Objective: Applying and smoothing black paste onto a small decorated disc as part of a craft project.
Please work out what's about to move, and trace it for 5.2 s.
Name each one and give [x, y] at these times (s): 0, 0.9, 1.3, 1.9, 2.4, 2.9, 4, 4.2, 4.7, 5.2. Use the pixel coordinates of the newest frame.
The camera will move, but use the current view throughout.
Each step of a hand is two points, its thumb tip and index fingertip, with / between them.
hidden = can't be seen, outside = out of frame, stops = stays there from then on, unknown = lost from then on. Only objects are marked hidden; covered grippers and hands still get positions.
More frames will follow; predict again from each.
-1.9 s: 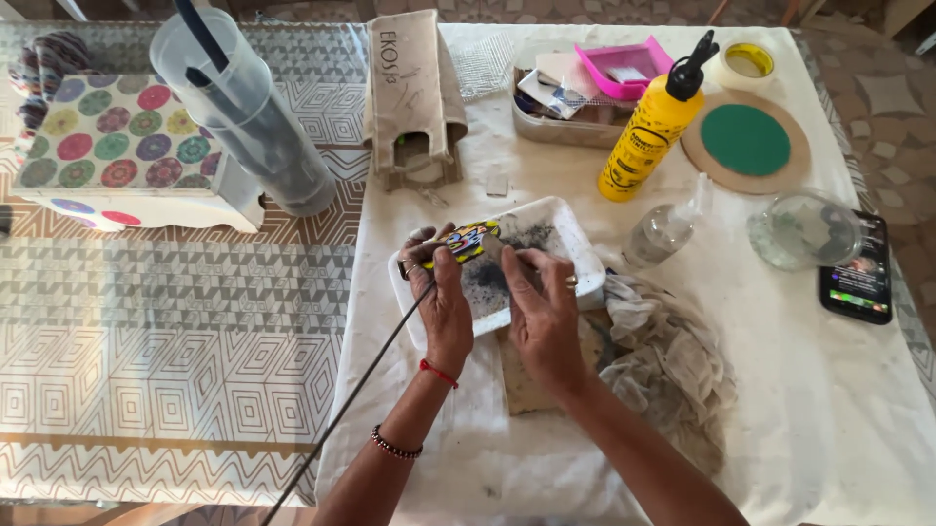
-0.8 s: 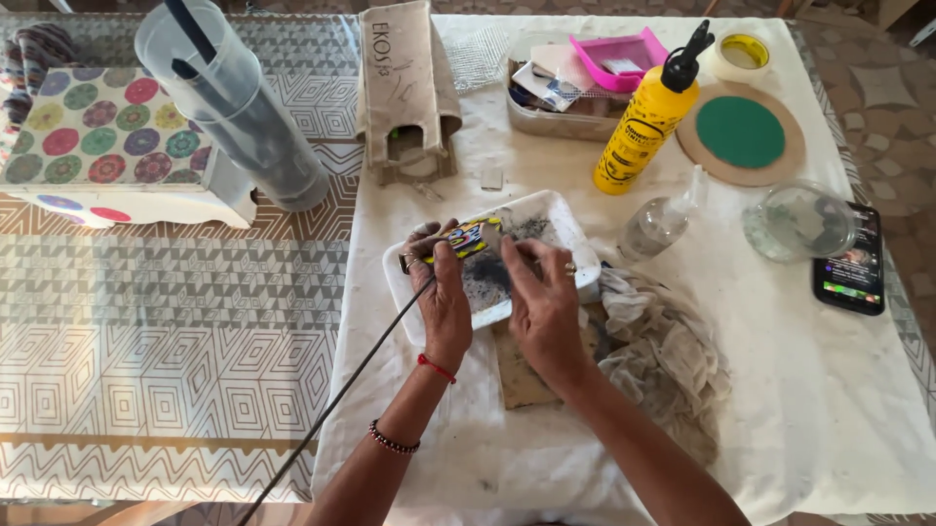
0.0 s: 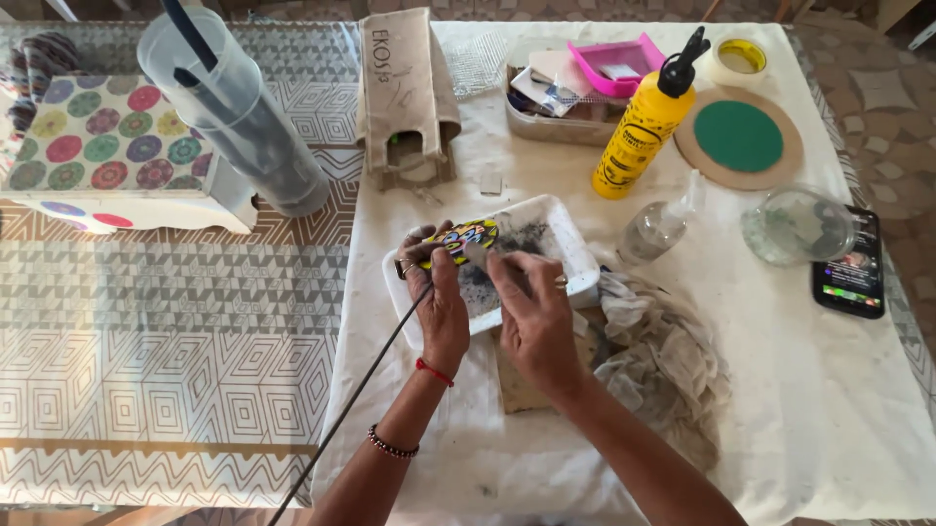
decorated disc on a long metal rod: [459, 241] [471, 240] [478, 244] [471, 245] [492, 244] [483, 248] [475, 266] stops
flat grey nail file: [491, 262] [549, 260] [546, 265] [555, 242] [551, 231] [543, 223] [549, 211] [546, 216] stops
left hand: [441, 250]/[442, 246] [432, 248]/[443, 250] [445, 244]/[448, 236] [444, 238]/[448, 229] [513, 272]/[488, 236] [491, 261]/[477, 253] [491, 257]/[486, 243] [491, 262]/[488, 251] [494, 264]/[492, 252] [495, 265]/[490, 266]
right hand: [499, 287]/[482, 258] [562, 240]/[545, 221] [556, 245]/[539, 228] [562, 247]/[554, 214] [516, 242]/[530, 231] [505, 239]/[517, 235] [502, 239]/[487, 233] [495, 246]/[482, 241] stops

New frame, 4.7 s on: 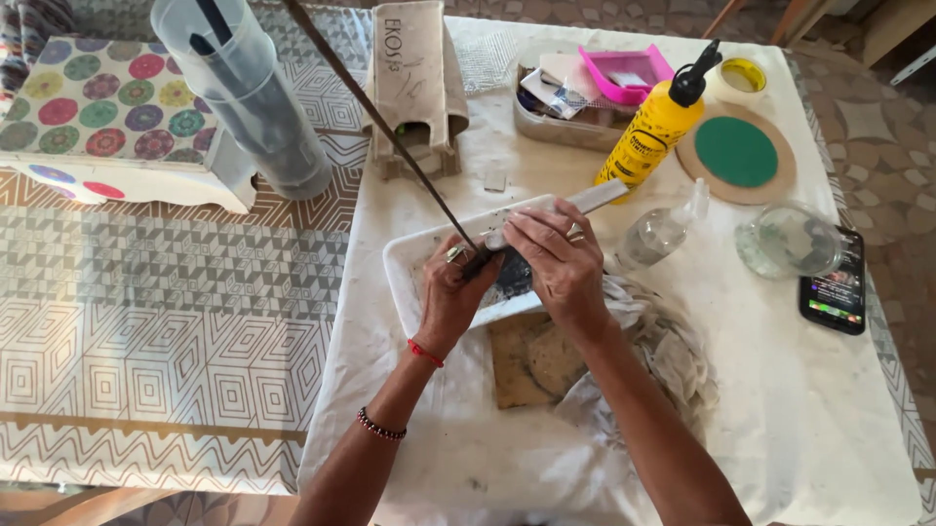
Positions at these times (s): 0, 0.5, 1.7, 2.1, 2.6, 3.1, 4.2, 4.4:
right hand: [513, 235]/[500, 229] [509, 237]/[495, 233] [533, 228]/[512, 218] [512, 238]/[494, 230] [516, 235]/[505, 230] [522, 231]/[504, 222] [510, 243]/[491, 239] [518, 239]/[501, 232]

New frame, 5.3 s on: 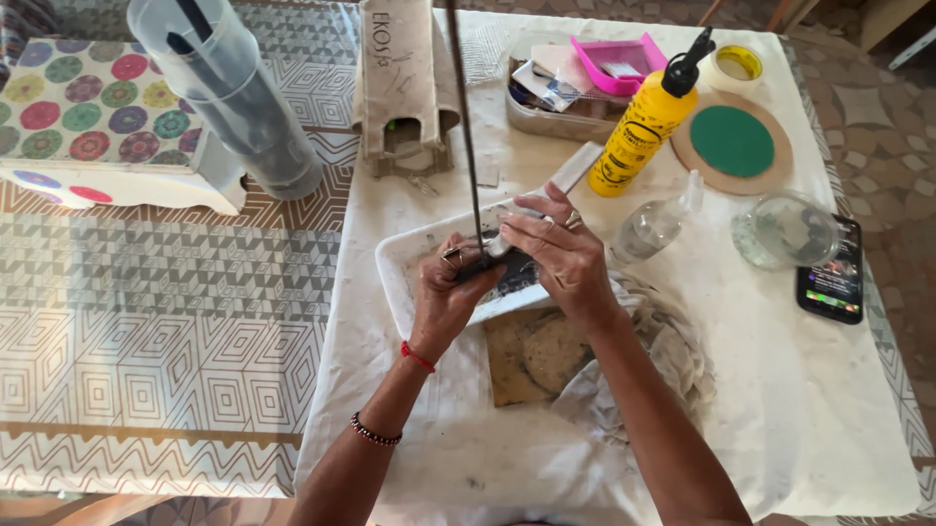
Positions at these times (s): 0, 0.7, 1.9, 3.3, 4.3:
flat grey nail file: [546, 197] [510, 221] [519, 208] [571, 191] [575, 215]
left hand: [508, 267]/[505, 251] [517, 284]/[514, 266] [516, 281]/[512, 265] [503, 269]/[498, 252] [484, 252]/[477, 236]
right hand: [514, 232]/[495, 232] [506, 254]/[492, 255] [505, 243]/[494, 249] [539, 224]/[517, 218] [537, 228]/[515, 211]

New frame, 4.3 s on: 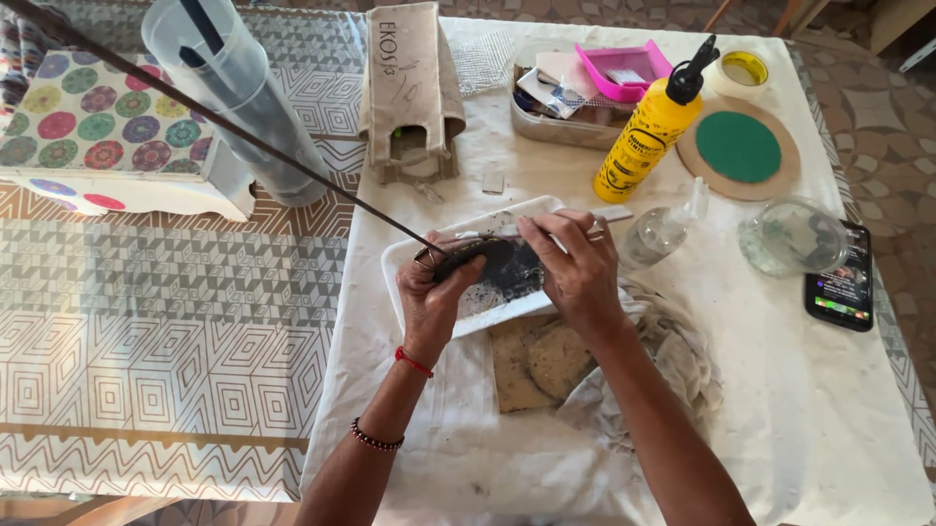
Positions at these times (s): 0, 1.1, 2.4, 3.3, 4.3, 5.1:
flat grey nail file: [576, 222] [526, 236] [564, 243] [568, 268] [543, 272] [551, 265]
right hand: [539, 235]/[517, 219] [522, 240]/[509, 221] [519, 247]/[518, 236] [533, 228]/[520, 247] [505, 250]/[507, 242] [514, 245]/[513, 241]

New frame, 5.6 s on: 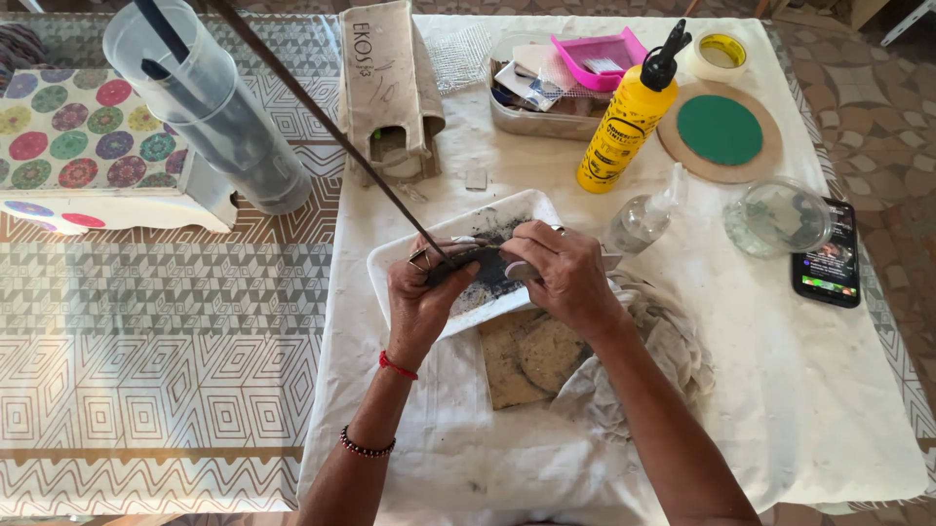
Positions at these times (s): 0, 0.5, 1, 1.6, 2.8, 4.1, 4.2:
flat grey nail file: [521, 272] [520, 276] [507, 278] [552, 243] [536, 247] [544, 230] [545, 230]
right hand: [505, 253]/[501, 251] [511, 257]/[498, 252] [499, 258]/[499, 247] [528, 223]/[538, 236] [489, 248]/[490, 245] [508, 253]/[489, 247] [507, 254]/[486, 248]

